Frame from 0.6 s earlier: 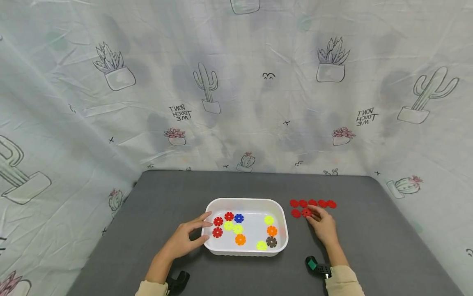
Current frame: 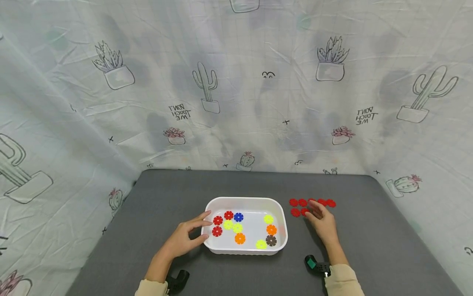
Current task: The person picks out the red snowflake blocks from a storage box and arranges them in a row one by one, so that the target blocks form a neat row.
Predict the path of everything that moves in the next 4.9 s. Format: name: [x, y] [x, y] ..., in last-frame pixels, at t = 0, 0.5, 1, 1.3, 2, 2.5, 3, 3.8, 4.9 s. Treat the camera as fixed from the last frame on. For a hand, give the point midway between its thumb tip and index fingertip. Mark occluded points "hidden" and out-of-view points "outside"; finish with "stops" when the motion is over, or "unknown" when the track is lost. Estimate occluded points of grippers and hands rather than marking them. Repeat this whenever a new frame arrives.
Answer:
right hand: [307, 208] [295, 202] [265, 202] [240, 207] [212, 213] [212, 224] [213, 231] [212, 235] [216, 227]

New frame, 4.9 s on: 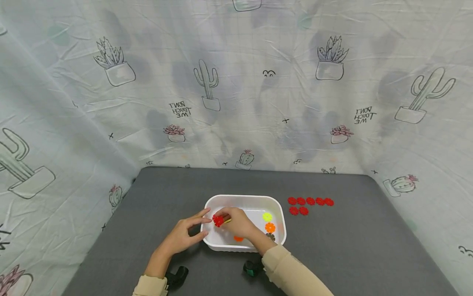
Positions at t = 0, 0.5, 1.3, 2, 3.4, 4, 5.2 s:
red snowflake block: [218, 220] [231, 218] [283, 199] [314, 204] [314, 210] stops
right hand: [215, 224] [227, 219] [282, 200] [313, 204] [315, 209] [314, 207] [273, 198]

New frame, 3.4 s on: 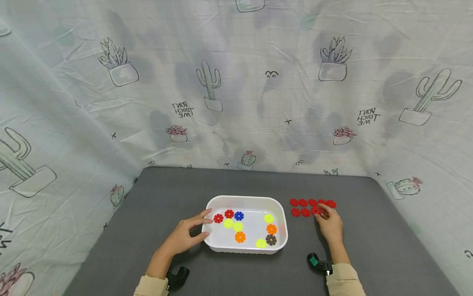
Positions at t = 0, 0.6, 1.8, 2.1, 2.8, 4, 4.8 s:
right hand: [318, 211] [317, 208] [275, 199] [253, 199] [220, 200] [225, 212] [226, 218]

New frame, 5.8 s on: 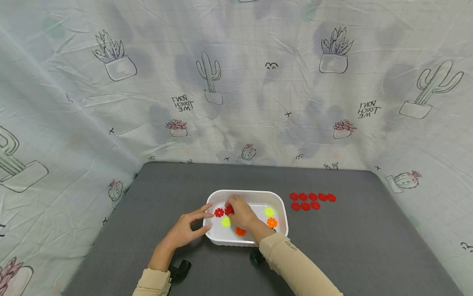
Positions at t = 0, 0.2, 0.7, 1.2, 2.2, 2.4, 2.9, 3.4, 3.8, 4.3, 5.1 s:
red snowflake block: [229, 210] [230, 210] [230, 208] [244, 201] [310, 197] [321, 199] [327, 202] [326, 205] stops
right hand: [224, 213] [225, 214] [225, 210] [241, 202] [309, 198] [321, 199] [328, 203] [327, 205] [328, 205] [328, 204] [309, 198]

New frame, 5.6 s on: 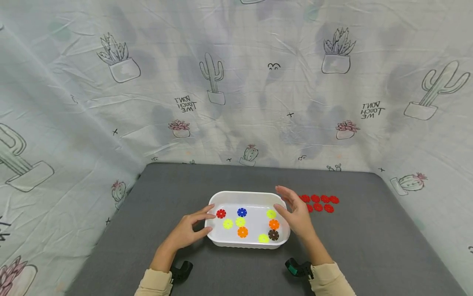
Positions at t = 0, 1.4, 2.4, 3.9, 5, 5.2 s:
red snowflake block: [221, 214] [221, 214] [221, 212] [230, 204] [301, 201] [314, 201]
right hand: [274, 198] [216, 209] [218, 214] [227, 205] [301, 202] [314, 201]

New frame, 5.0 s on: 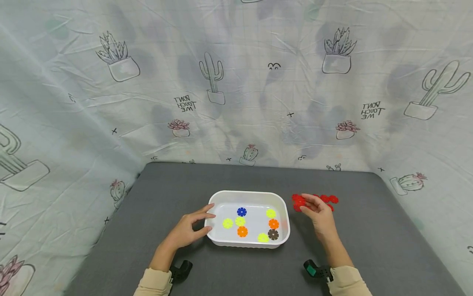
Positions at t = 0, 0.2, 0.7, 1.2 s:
red snowflake block: [300, 201] [313, 201] [339, 205] [339, 207]
right hand: [300, 202] [313, 202] [339, 206] [341, 208]

